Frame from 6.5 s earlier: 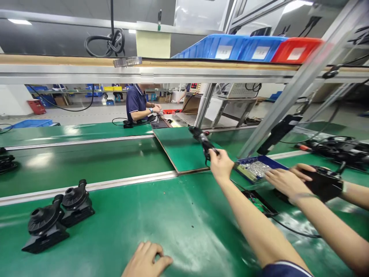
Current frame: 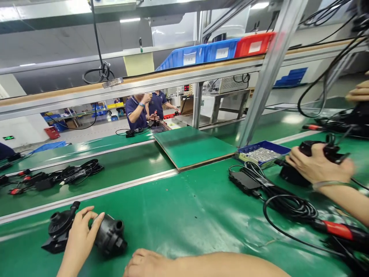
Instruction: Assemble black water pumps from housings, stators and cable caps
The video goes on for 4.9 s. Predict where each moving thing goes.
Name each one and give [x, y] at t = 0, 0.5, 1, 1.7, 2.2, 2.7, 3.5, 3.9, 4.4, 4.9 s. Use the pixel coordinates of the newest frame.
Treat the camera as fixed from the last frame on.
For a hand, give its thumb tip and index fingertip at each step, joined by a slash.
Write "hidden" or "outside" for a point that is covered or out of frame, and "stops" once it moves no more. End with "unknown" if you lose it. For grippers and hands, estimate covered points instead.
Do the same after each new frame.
black pump housing: [110, 235] [118, 227] [121, 228] [120, 225] [122, 225] [121, 225] [121, 224] [122, 225] [135, 235] [135, 231]
copper-wound stator ring: hidden hidden hidden hidden [178, 148] [178, 160] [162, 235] [156, 231] [130, 224] [135, 216]
black ribbed cable cap: hidden hidden hidden hidden [163, 143] [172, 154] hidden hidden hidden [152, 224]
left hand: [102, 216]/[97, 220] [118, 229]/[117, 236] [120, 230]/[118, 235] [120, 227]/[119, 234] [121, 227]/[119, 236] [120, 227]/[118, 233] [125, 225]/[112, 231] [130, 226]/[106, 210] [146, 241]/[110, 212] [147, 236]/[119, 207]
right hand: outside outside outside outside [177, 151]/[178, 147] [176, 164]/[179, 167] [172, 239]/[159, 212] [161, 243]/[158, 221] [129, 235]/[141, 218] [133, 230]/[151, 218]

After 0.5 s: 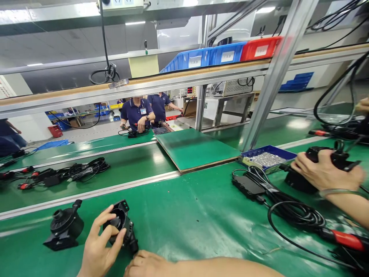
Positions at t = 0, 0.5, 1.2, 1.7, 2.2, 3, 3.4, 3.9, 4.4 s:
black pump housing: [119, 227] [116, 231] [119, 226] [120, 221] [118, 220] [116, 224] [115, 224] [124, 235] [124, 229]
copper-wound stator ring: hidden hidden hidden [181, 150] [180, 162] [163, 237] [157, 233] [132, 224] [137, 217]
black ribbed cable cap: hidden hidden hidden [166, 145] [174, 155] hidden hidden hidden [154, 226]
left hand: [119, 229]/[118, 236] [121, 230]/[119, 235] [121, 227]/[120, 234] [122, 228]/[120, 237] [121, 227]/[119, 233] [126, 225]/[113, 230] [131, 227]/[107, 209] [147, 242]/[112, 212] [148, 238]/[121, 207]
right hand: outside outside outside [179, 153]/[180, 149] [178, 166]/[181, 169] [173, 242]/[160, 213] [162, 245]/[159, 223] [130, 236]/[143, 219] [134, 231]/[152, 220]

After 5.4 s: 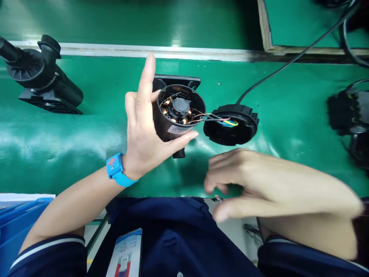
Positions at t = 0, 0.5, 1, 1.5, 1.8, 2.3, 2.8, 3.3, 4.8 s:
black pump housing: [178, 114] [175, 121] [171, 118] hidden [182, 124] [173, 133] [169, 127] hidden [176, 129]
copper-wound stator ring: [179, 109] [177, 110] [173, 106] [176, 100] [175, 116] [168, 127] hidden hidden hidden
black ribbed cable cap: [231, 125] [228, 122] hidden hidden hidden hidden hidden hidden [183, 121]
left hand: [215, 140]/[168, 59] [212, 137]/[172, 59] [201, 134]/[161, 53] [192, 134]/[150, 47] [185, 137]/[189, 87] [184, 144]/[183, 114] [180, 149]/[183, 139] unknown
right hand: [215, 214]/[218, 197] [282, 123]/[210, 91] unknown

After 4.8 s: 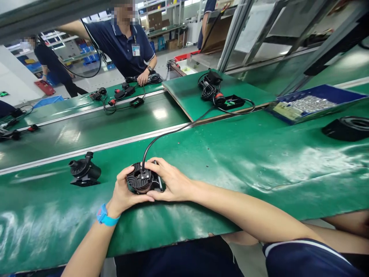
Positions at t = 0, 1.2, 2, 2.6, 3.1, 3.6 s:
black pump housing: [143, 182] [162, 181] [216, 167] [334, 124] [312, 125] [312, 125]
black ribbed cable cap: [140, 178] [179, 190] [234, 182] hidden hidden hidden
black cable bundle with power adapter: [210, 85] [210, 85] [210, 85] [210, 85] [211, 83] [232, 109]
left hand: [152, 199]/[133, 167] [163, 189]/[157, 163] [153, 175]/[151, 159] [163, 178]/[162, 165] [171, 187]/[172, 172] [173, 186]/[174, 175]
right hand: [148, 194]/[142, 162] [206, 111]/[211, 123] [223, 184]/[214, 151] [272, 118]/[298, 102] [206, 90]/[215, 89] [244, 114]/[248, 117]

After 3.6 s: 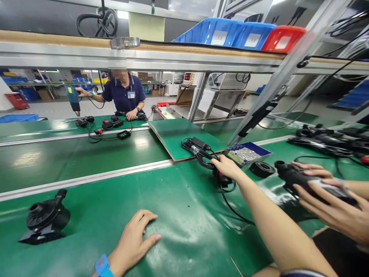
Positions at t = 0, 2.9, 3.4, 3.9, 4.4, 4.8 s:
black cable bundle with power adapter: [202, 153] hidden hidden hidden [233, 180] [233, 180]

